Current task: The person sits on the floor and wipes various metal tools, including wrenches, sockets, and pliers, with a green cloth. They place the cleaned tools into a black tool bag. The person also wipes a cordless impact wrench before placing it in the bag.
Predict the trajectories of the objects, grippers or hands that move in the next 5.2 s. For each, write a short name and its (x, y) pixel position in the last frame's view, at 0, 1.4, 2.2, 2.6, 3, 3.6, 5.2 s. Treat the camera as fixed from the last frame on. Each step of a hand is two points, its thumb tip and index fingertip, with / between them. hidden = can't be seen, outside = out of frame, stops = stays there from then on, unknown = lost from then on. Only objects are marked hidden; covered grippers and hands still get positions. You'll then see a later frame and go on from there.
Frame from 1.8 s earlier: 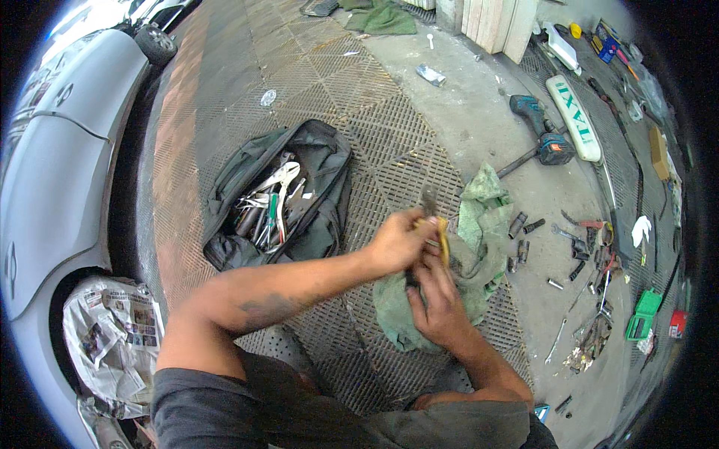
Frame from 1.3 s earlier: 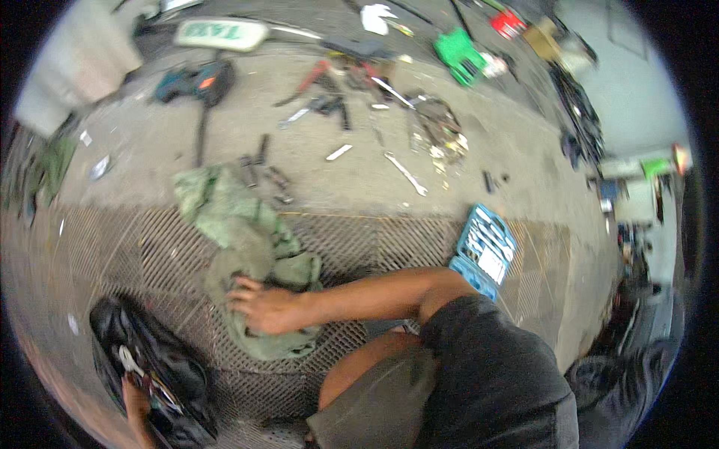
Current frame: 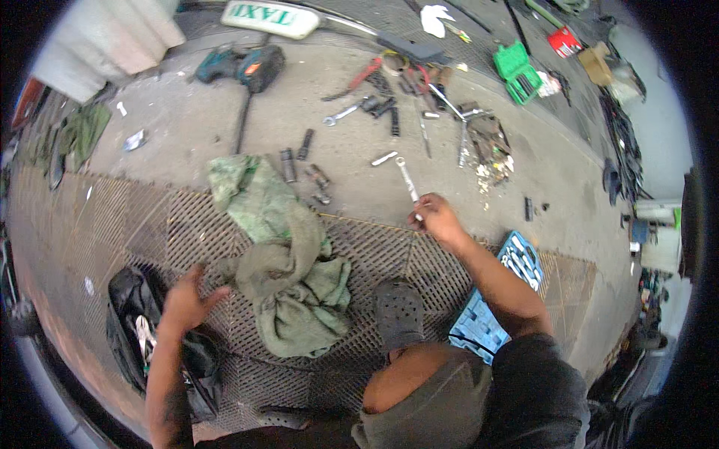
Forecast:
slim silver combination wrench: (410, 186) (282, 305) (142, 331) hidden hidden hidden hidden
silver combination wrench: (346, 111) (346, 111) (346, 120) (267, 237) (263, 251) (256, 279) (142, 326)
olive green cloth: (288, 286) (264, 309) (271, 295) (272, 290) (291, 295) (269, 306) (259, 306)
left hand: (224, 293)/(199, 273) (285, 311)/(269, 281) (152, 327)/(146, 327) (249, 298)/(233, 288) (285, 332)/(264, 296) (252, 327)/(213, 287) (149, 328)/(139, 322)
right hand: (412, 208)/(412, 206) (307, 298)/(294, 286) (340, 126)/(331, 119) (282, 218)/(284, 207) (276, 300)/(270, 290) (263, 246)/(256, 233) (376, 191)/(378, 172)

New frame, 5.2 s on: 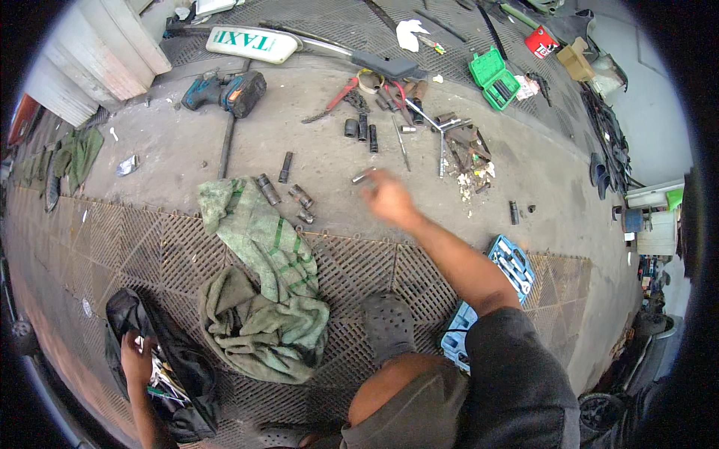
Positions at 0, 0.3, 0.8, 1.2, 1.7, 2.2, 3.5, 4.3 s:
Y-shaped socket wrench: (442, 128) (439, 127) (294, 167) (228, 287) (173, 266) (140, 370) (144, 340) (144, 340)
olive green cloth: (253, 323) (253, 323) (230, 309) (256, 288) (262, 307) (262, 307) (262, 307) (241, 300)
black tool bag: (161, 361) (161, 361) (161, 361) (161, 361) (168, 360) (156, 370) (157, 329) (140, 341)
left hand: (147, 346)/(136, 340) (170, 317)/(162, 313) (174, 306)/(172, 297) (238, 303)/(252, 302) (158, 404)/(136, 401) (134, 420)/(133, 422) (115, 397)/(105, 396) (241, 283)/(205, 257)
right hand: (359, 204)/(360, 185) (434, 155)/(441, 153) (340, 189)/(336, 176) (287, 267)/(273, 258) (201, 267)/(207, 253) (152, 375)/(147, 358) (164, 326)/(143, 325) (211, 167)/(202, 160)

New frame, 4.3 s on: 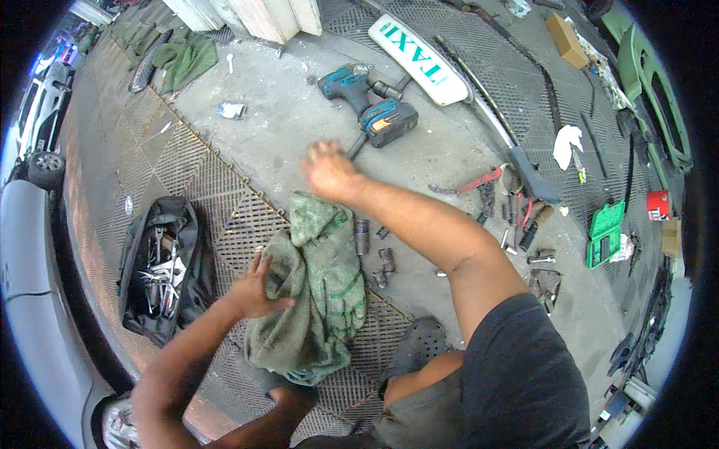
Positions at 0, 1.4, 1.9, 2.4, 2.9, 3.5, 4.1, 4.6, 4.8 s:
olive green cloth: (281, 309) (216, 280) (208, 275) (211, 264) (225, 272) (282, 261) (226, 274) (293, 237) (261, 222)
teal cordless impact wrench: (366, 106) (269, 149) (279, 213) (261, 264) (285, 281) (205, 281) (204, 249) (219, 220) (243, 236)
left hand: (290, 303)/(269, 258) (157, 295)/(168, 271) (177, 261)/(199, 236) (181, 231)/(201, 219) (253, 314)/(235, 271) (281, 291)/(277, 255) (244, 273)/(221, 239) (313, 301)/(297, 261) (256, 228)/(257, 215)
right hand: (317, 173)/(312, 158) (299, 173)/(291, 129) (304, 209)/(255, 191) (294, 245)/(241, 231) (300, 295)/(268, 271) (226, 279)/(201, 227) (209, 229)/(219, 176) (208, 206)/(218, 170) (231, 218)/(237, 179)

